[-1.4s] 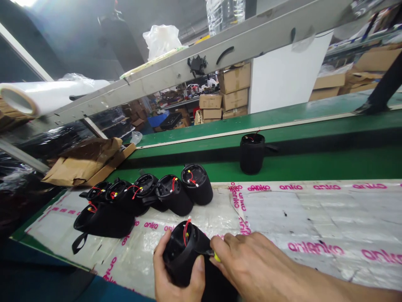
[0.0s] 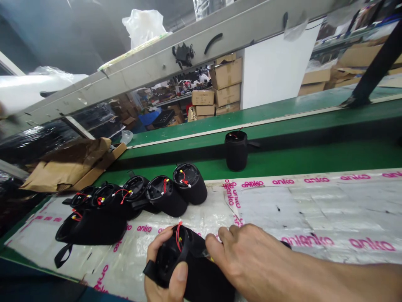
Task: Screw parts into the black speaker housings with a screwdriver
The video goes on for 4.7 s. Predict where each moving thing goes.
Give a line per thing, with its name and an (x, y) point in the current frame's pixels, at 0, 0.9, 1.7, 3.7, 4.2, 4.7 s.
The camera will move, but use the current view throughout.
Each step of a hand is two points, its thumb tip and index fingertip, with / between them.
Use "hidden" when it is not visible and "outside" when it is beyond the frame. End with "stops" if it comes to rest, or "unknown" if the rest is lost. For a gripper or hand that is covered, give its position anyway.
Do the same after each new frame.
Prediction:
yellow and black utility knife: (210, 257) (205, 264) (203, 257) (241, 156) (241, 228) (229, 239)
black speaker housing with wires: (188, 265) (185, 268) (183, 265) (121, 228) stops
black speaker housing with wires: (236, 150) (236, 150) (236, 150) (220, 172) (194, 268) (196, 259)
left hand: (180, 257)/(169, 234) (171, 266)/(164, 234) (169, 260)/(163, 230) unknown
right hand: (233, 252)/(227, 260) (233, 260)/(215, 264) (211, 262)/(213, 263) (229, 162)/(230, 160) (228, 242)/(217, 227) (230, 244)/(227, 241)

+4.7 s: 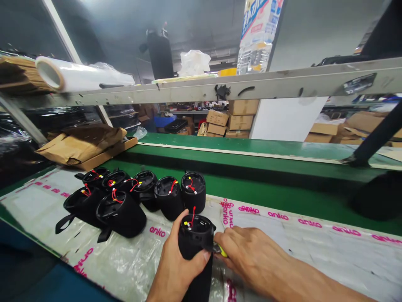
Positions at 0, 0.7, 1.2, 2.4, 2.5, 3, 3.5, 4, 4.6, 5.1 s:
yellow and black utility knife: (221, 250) (222, 253) (223, 249) (219, 250) (219, 251) (215, 248) (217, 246) (232, 240) (224, 233) (227, 229)
black speaker housing with wires: (197, 251) (201, 249) (203, 245) (201, 248) (201, 248) (201, 240) (206, 240) (207, 248) (207, 246) (207, 251)
left hand: (205, 246)/(188, 212) (207, 248)/(192, 212) (210, 244)/(191, 211) (207, 242)/(190, 215) (206, 243)/(190, 215) (205, 240)/(190, 213) (210, 240)/(191, 213) (205, 238)/(190, 214) (212, 240)/(182, 211) (201, 251)/(193, 213)
right hand: (221, 255)/(220, 250) (239, 251)/(229, 255) (244, 256)/(237, 260) (226, 248)/(224, 252) (228, 247)/(223, 252) (237, 251)/(224, 251) (240, 251)/(231, 256) (227, 246)/(229, 244) (221, 244)/(213, 227) (224, 235)/(217, 225)

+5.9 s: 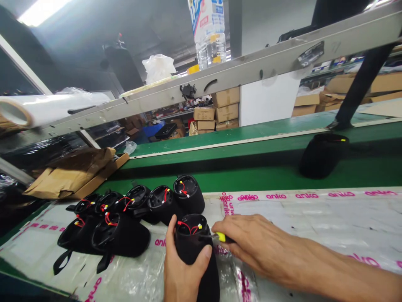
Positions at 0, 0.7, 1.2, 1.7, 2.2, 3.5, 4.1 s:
yellow and black utility knife: (221, 237) (216, 243) (213, 245) (210, 242) (213, 237) (205, 247) (204, 254)
black speaker housing with wires: (197, 253) (197, 253) (197, 250) (193, 252) (196, 249) (190, 261) (189, 265)
left hand: (203, 240)/(176, 218) (204, 240)/(181, 220) (202, 239)/(177, 223) (196, 238)/(174, 225) (193, 236)/(175, 221) (180, 245)/(167, 233) (185, 251)/(163, 240)
right hand: (233, 244)/(218, 239) (240, 241)/(219, 240) (239, 259)/(221, 250) (234, 245)/(216, 239) (235, 239)/(221, 241) (212, 250)/(207, 246) (211, 260)/(209, 259)

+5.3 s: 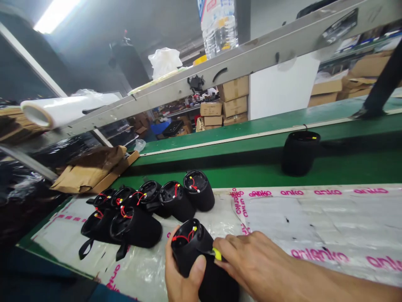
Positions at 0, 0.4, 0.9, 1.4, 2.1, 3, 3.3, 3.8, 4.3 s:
yellow and black utility knife: (217, 254) (217, 253) (216, 245) (222, 240) (220, 240) (220, 246) (221, 246) (223, 243) (235, 241)
black speaker housing with wires: (202, 258) (198, 262) (201, 263) (203, 260) (198, 264) (199, 268) (199, 268) (200, 268) (212, 264)
left hand: (196, 251)/(176, 231) (183, 249)/(172, 230) (194, 251)/(177, 228) (208, 250)/(183, 221) (199, 253)/(185, 221) (201, 256)/(186, 223) (200, 254)/(185, 223) (202, 254)/(185, 224) (214, 247)/(201, 223)
right hand: (224, 265)/(222, 263) (229, 254)/(221, 253) (238, 241)/(218, 238) (243, 233)/(226, 234) (220, 244)/(218, 244) (228, 241)/(222, 247) (232, 242)/(222, 247) (239, 236)/(224, 242) (245, 242)/(238, 244)

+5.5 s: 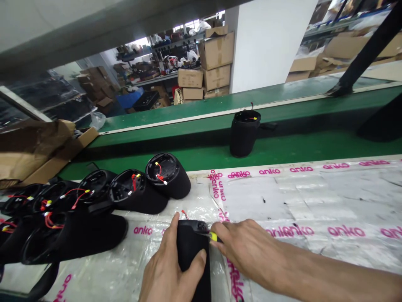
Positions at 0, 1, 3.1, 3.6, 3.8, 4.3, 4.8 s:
yellow and black utility knife: (214, 237) (215, 238) (205, 234) (207, 232) (205, 232) (197, 231) (204, 228)
black speaker housing with wires: (194, 256) (195, 254) hidden (190, 247) (188, 248) (182, 249) (184, 253)
right hand: (214, 241)/(220, 243) (224, 241)/(220, 238) (211, 238)/(210, 233) (218, 235)/(213, 233) (222, 239)/(218, 242) (198, 237)/(203, 228) (206, 236)/(213, 233)

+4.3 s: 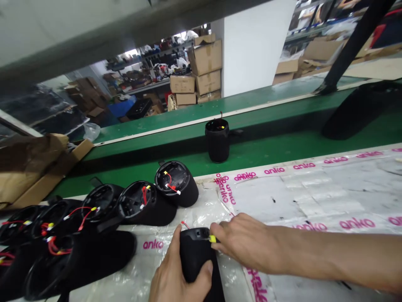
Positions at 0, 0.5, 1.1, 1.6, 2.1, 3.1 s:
yellow and black utility knife: (213, 239) (221, 236) (221, 239) (219, 239) (217, 239) (198, 244)
black speaker housing with wires: (200, 261) (203, 265) (207, 261) (210, 256) (201, 275) (189, 270)
left hand: (196, 259)/(177, 227) (199, 259)/(176, 228) (207, 255)/(180, 227) (211, 250)/(182, 229) (204, 263)/(177, 229) (190, 264)/(169, 233)
right hand: (215, 245)/(218, 235) (224, 244)/(230, 239) (227, 242)/(229, 241) (244, 252)/(231, 246) (220, 248)/(226, 242) (202, 248)/(204, 243)

